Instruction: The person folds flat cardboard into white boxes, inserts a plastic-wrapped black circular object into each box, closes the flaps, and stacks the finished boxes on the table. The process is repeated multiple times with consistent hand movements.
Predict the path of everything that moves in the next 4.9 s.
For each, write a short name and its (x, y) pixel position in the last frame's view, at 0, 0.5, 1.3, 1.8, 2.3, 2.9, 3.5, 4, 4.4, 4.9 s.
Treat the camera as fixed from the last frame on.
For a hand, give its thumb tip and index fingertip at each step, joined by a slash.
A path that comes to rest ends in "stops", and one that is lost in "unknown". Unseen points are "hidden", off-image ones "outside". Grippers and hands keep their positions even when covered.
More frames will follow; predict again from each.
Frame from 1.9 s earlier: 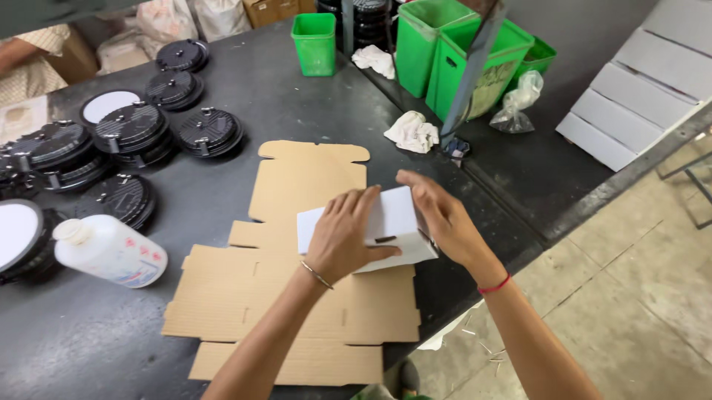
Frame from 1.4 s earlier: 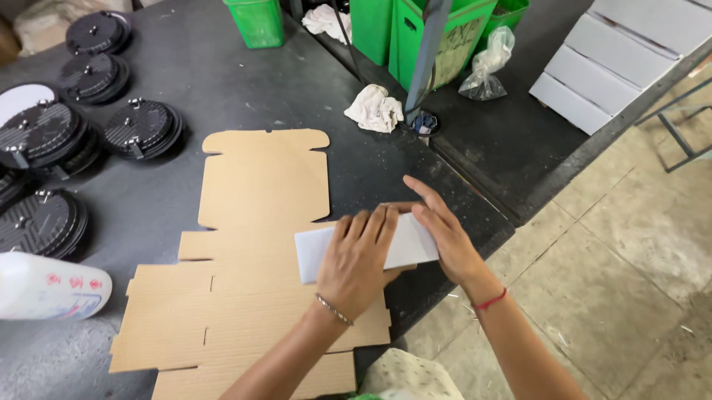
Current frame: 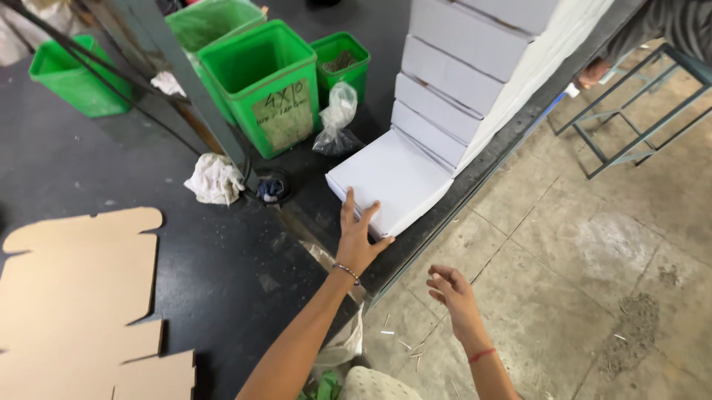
white cardboard box: (390, 183) (371, 187) stops
foldable cardboard box blank: (78, 322) (78, 322) (66, 394) outside outside (69, 387) outside outside outside outside
left hand: (392, 243)/(379, 206) (304, 279)/(275, 245) outside outside outside outside outside/(34, 378) outside outside outside
right hand: (437, 275)/(432, 268) (368, 302)/(362, 298) (228, 317)/(257, 290) (230, 349)/(225, 332) (168, 390)/(177, 365) (146, 327)/(153, 333) (123, 351)/(119, 322) (130, 305)/(140, 319) outside outside

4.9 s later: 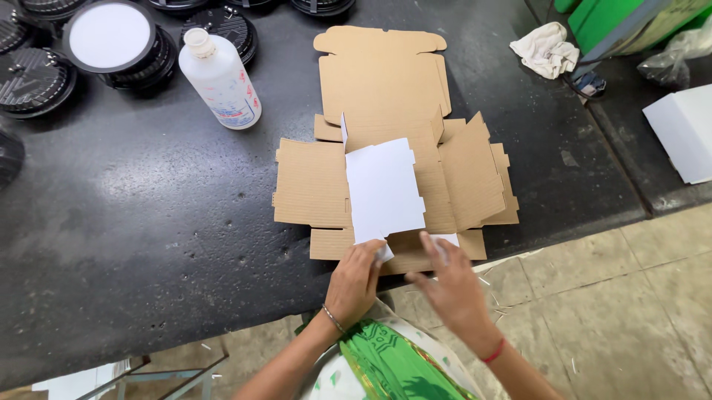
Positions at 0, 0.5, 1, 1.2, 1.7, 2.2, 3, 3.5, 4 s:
foldable cardboard box blank: (395, 167) (400, 166) (396, 164) (400, 163) (395, 156) (398, 152) (408, 146) (410, 156) (414, 155)
left hand: (377, 261)/(379, 243) (410, 233)/(388, 179) (340, 202)/(319, 160) (323, 212)/(306, 184) (322, 200)/(314, 173) (322, 115)/(335, 107) (341, 115)/(355, 126) (352, 133)/(362, 133) (379, 148)/(358, 128)
right hand: (409, 276)/(424, 237) (395, 274)/(409, 247) (389, 247)/(385, 248) (388, 243)/(384, 242) (405, 237)/(398, 229) (400, 225)/(394, 221) (395, 233)/(358, 204) (379, 230)/(364, 212) (380, 232)/(379, 228)

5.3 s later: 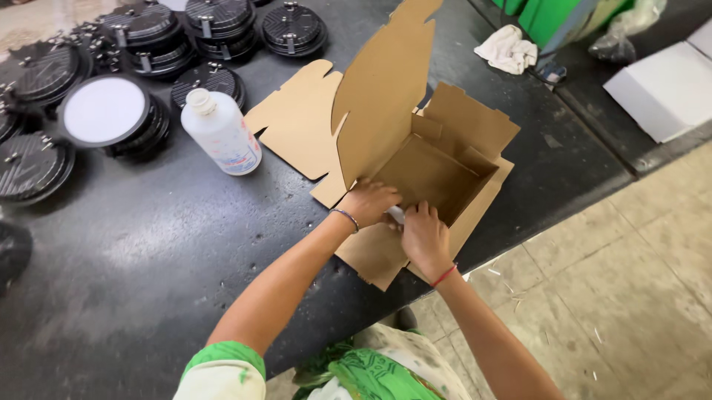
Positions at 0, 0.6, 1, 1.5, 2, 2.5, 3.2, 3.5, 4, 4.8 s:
foldable cardboard box blank: (417, 161) (428, 165) (411, 154) (429, 163) (423, 158) (411, 155) (413, 159) (413, 164) (404, 160) (405, 144)
left hand: (392, 224)/(395, 204) (402, 222)/(402, 206) (360, 158)/(365, 152) (396, 222)/(399, 221) (423, 228)/(406, 230) (394, 211)/(381, 187) (420, 219)/(406, 218) (424, 221)/(409, 222) (456, 223)/(430, 224) (118, 259)/(116, 254)
right hand: (408, 225)/(412, 218) (403, 227)/(417, 226) (465, 210)/(451, 188) (479, 209)/(473, 201) (470, 199)/(452, 201) (445, 187)/(418, 172) (428, 226)/(424, 202) (427, 218)/(426, 205) (443, 198)/(429, 191) (394, 183)/(411, 174)

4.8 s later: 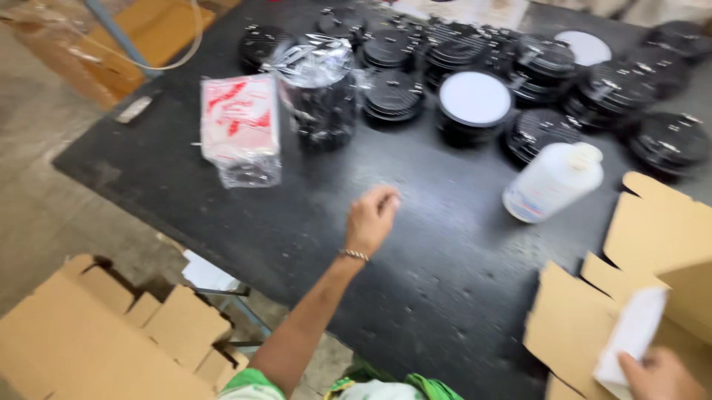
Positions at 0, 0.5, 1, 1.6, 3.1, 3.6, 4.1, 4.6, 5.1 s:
foldable cardboard box blank: (673, 328) (679, 340) (703, 367) (699, 312) (671, 356) (657, 368) (656, 361) outside outside
plastic-wrapped black disc: (315, 61) (318, 68) (393, 96) (697, 357) (645, 353) hidden hidden hidden hidden
left hand: (395, 199)/(395, 193) (325, 114)/(313, 79) (349, 156)/(344, 139) (624, 348)/(657, 353) (608, 276)/(645, 267) (579, 293)/(596, 296) (558, 361)/(595, 319) (695, 291)/(700, 250) outside/(668, 239)
right hand: (616, 344)/(643, 357) (624, 354)/(641, 361) (596, 356)/(603, 371) outside outside outside outside outside outside

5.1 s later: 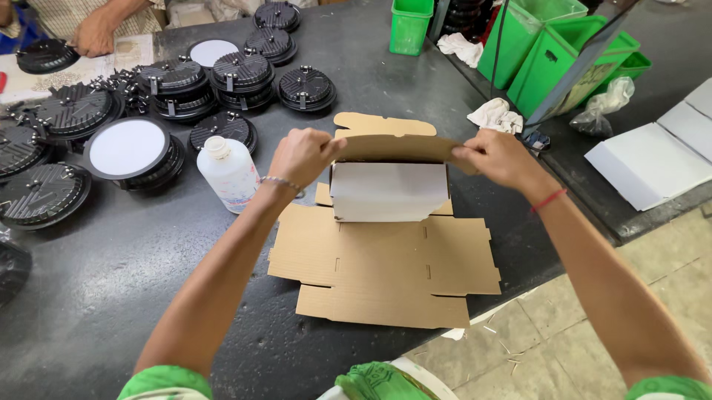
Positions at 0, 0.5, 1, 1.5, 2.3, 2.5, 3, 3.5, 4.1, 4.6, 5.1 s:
foldable cardboard box blank: (392, 183) (389, 181) (389, 178) (387, 180) (388, 183) (387, 179) (380, 176) (378, 182) (402, 253) (555, 234) (612, 201)
left hand: (343, 142)/(323, 158) (342, 130)/(334, 151) (344, 133)/(338, 152) (342, 146)/(342, 145) (338, 193)/(341, 165) (339, 201)/(338, 167) (354, 178)/(342, 169) (342, 117)/(356, 105) (371, 265)/(362, 252) (461, 240)/(450, 237) (498, 192)/(490, 209)
right hand: (458, 155)/(466, 155) (452, 142)/(454, 149) (454, 146)/(463, 157) (452, 158)/(453, 145) (444, 207)/(447, 172) (445, 201)/(446, 173) (443, 167)/(450, 168) (420, 142)/(423, 141) (461, 254)/(441, 254) (579, 246)/(559, 235) (629, 220)/(618, 213)

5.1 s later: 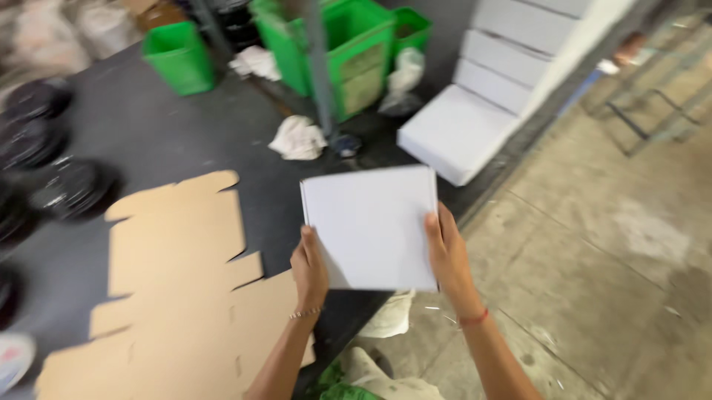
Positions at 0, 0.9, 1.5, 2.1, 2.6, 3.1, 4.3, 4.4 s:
foldable cardboard box blank: (372, 228) (471, 105) hidden hidden (366, 169) stops
foldable cardboard box blank: (178, 306) (178, 306) (178, 306) (184, 337) (181, 320) (168, 326) (199, 325) (194, 329)
left hand: (306, 230)/(324, 239) (445, 120)/(404, 137) (262, 248)/(249, 258) outside (211, 395)/(183, 364) (156, 396)/(143, 371) (123, 317)/(135, 319) (104, 317)/(133, 321)
right hand: (431, 216)/(434, 203) (489, 336)/(484, 332) (409, 286)/(407, 277) (341, 297)/(336, 280) (276, 336)/(280, 313) (202, 388)/(216, 340) (239, 264)/(251, 285) (233, 262)/(247, 286)

